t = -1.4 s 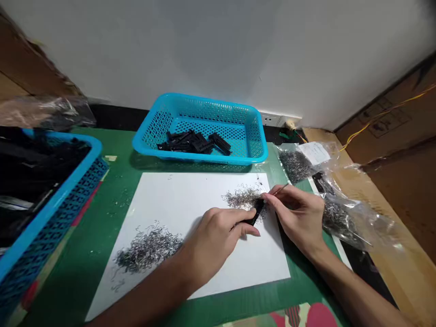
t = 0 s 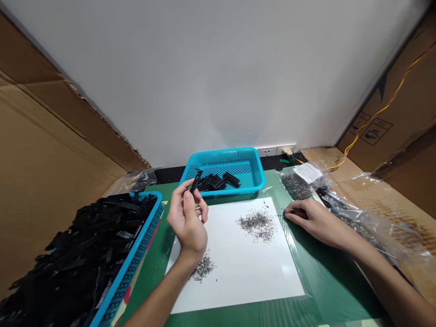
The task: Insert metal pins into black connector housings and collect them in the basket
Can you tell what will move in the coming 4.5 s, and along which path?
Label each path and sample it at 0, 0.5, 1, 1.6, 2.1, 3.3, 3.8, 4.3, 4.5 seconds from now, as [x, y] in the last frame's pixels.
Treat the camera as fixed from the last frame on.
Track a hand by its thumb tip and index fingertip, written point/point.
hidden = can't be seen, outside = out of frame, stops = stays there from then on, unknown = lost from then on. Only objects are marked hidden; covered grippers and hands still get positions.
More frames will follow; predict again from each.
black connector housing: [196, 183] [185, 184] [200, 184] [211, 186] hidden hidden hidden hidden hidden
black connector housing: hidden hidden hidden hidden hidden hidden [238, 226] [246, 245] [244, 244]
thin metal rod tool: [290, 211] [287, 217] [286, 216] [287, 214] [288, 217] [288, 220] [275, 230] [271, 236] [271, 238]
left hand: [190, 190]/[194, 183] [184, 187]/[191, 184] [207, 181]/[212, 178] [214, 188]/[219, 177] [106, 234]/[112, 229] unknown
right hand: [285, 213]/[287, 221] [284, 220]/[289, 223] [282, 217]/[285, 220] [284, 212]/[287, 219] [284, 218]/[286, 222] [285, 221]/[288, 224] [268, 234]/[272, 235] [261, 243]/[265, 245] [260, 243]/[264, 248]

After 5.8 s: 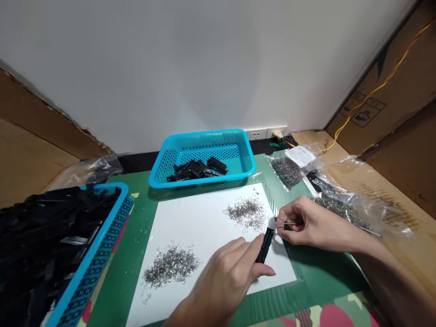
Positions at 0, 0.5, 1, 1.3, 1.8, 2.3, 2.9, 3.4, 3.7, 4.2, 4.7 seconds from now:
black connector housing: [265, 246] [266, 248] [267, 247] [266, 247] [266, 247] [267, 244] [266, 243] [266, 243] [266, 240] [212, 207] [152, 198]
thin metal rod tool: [284, 223] [281, 228] [278, 230] [277, 231] [278, 234] [279, 217] [278, 215] [278, 215] [279, 214] [262, 222] [211, 261]
left hand: [270, 266]/[273, 242] [277, 267]/[270, 249] [279, 269]/[271, 245] [276, 265]/[268, 256] [270, 257]/[267, 256] [268, 257]/[267, 257] [261, 253]/[267, 254] [261, 253]/[269, 253] [260, 250]/[270, 243] [208, 219]/[207, 206] [158, 208]/[167, 212]
right hand: [282, 237]/[284, 241] [283, 240]/[280, 243] [279, 237]/[279, 242] [279, 238]/[279, 242] [279, 238]/[280, 242] [276, 223]/[273, 226] [268, 217]/[276, 222] [266, 224]/[277, 229] [270, 218]/[277, 226] [260, 229]/[261, 234] [208, 272]/[203, 268]

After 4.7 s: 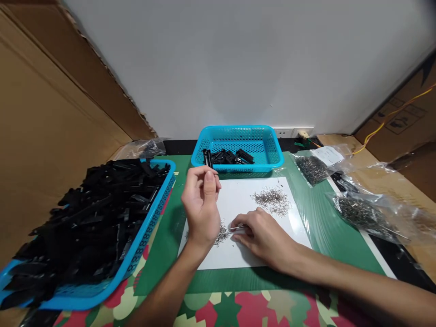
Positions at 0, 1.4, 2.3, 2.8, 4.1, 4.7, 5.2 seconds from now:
black connector housing: [208, 163] [260, 192] [271, 200] [273, 201] [283, 214] [284, 221] [282, 224]
thin metal rod tool: [237, 229] [280, 200] [288, 229] [287, 234] [301, 203] [288, 197] [287, 206]
left hand: [213, 171]/[216, 176] [264, 208]/[270, 210] [269, 212]/[271, 185] [270, 215]/[276, 187] [277, 224]/[284, 212] [279, 230]/[280, 225] [279, 230]/[281, 229]
right hand: [235, 236]/[231, 233] [272, 204]/[273, 211] [283, 216]/[277, 215] [282, 219]/[277, 219] [291, 208]/[286, 209] [281, 207]/[285, 211] [281, 214]/[285, 222]

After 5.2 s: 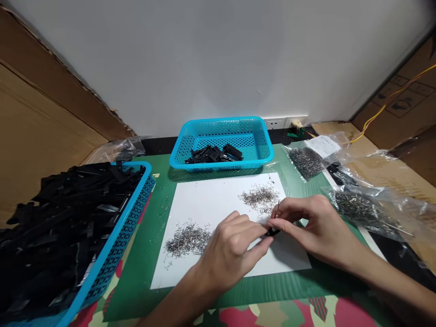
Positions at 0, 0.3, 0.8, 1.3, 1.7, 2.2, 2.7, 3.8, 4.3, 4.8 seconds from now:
black connector housing: [271, 231] [272, 231] [275, 209] [212, 165] [186, 143] hidden hidden hidden hidden hidden
black connector housing: hidden hidden hidden hidden hidden hidden hidden hidden [228, 191] [260, 207]
thin metal rod tool: [277, 211] [279, 218] [309, 176] [288, 192] [285, 197] [287, 200] [288, 199] [291, 199] [285, 206] [275, 218]
left hand: [269, 237]/[271, 236] [269, 237]/[270, 239] [263, 221]/[264, 214] [209, 171]/[208, 165] [179, 150]/[178, 143] [141, 168]/[145, 160] [82, 206]/[83, 204] [48, 188]/[33, 184] [236, 208]/[226, 205] [266, 222]/[269, 222]
right hand: [270, 221]/[274, 229] [272, 223]/[279, 234] [300, 177]/[298, 178] [286, 196]/[285, 202] [281, 200]/[282, 206] [281, 201]/[282, 205] [283, 201]/[284, 206] [282, 201]/[280, 199] [280, 207]/[283, 204] [281, 216]/[285, 218]

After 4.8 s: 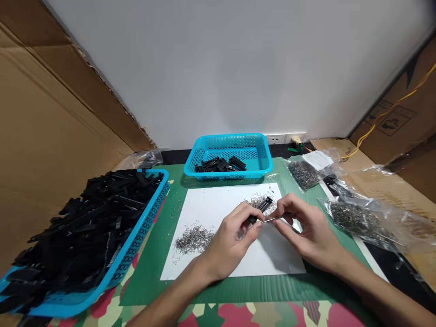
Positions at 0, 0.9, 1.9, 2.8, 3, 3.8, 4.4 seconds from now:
black connector housing: [259, 211] [258, 215] [272, 236] [269, 234] [269, 233] [270, 231] [255, 214]
thin metal rod tool: [271, 220] [278, 227] [290, 231] [289, 231] [285, 215] [284, 204] [295, 195]
left hand: [263, 223]/[266, 225] [260, 225]/[263, 229] [282, 257]/[279, 239] [278, 248]/[276, 244] [276, 247]/[277, 247] [269, 244]/[278, 242] [254, 223]/[259, 208]
right hand: [276, 219]/[279, 221] [265, 224]/[264, 230] [283, 227]/[286, 235] [280, 224]/[278, 230] [285, 216]/[278, 218] [277, 210]/[283, 214] [288, 203]/[287, 199]

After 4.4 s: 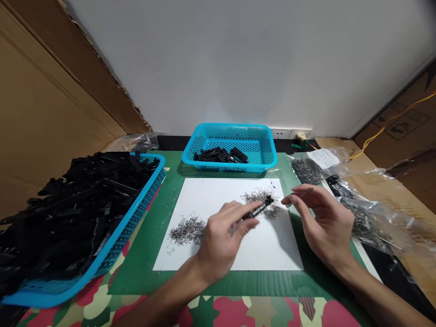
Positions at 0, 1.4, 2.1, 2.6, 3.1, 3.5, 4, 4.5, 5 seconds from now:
black connector housing: [258, 209] [198, 178] [226, 183] [246, 204] [244, 203] [252, 198] [253, 201] [256, 204] [260, 209]
thin metal rod tool: [299, 193] [229, 242] [241, 215] [256, 212] [263, 211] [267, 230] [268, 242] [269, 244] [274, 254]
left hand: [256, 218]/[261, 203] [200, 179]/[212, 175] [224, 192]/[235, 191] [249, 213]/[253, 218] [247, 209]/[254, 216] [249, 216]/[248, 186] [255, 221]/[254, 193] [256, 223]/[259, 196] [254, 226]/[265, 202]
right hand: [292, 200]/[291, 196] [228, 242]/[225, 250] [236, 220]/[239, 227] [251, 214]/[252, 220] [257, 210]/[255, 216] [266, 216]/[259, 219] [266, 222]/[258, 224] [265, 226]/[258, 229] [264, 230]/[261, 245]

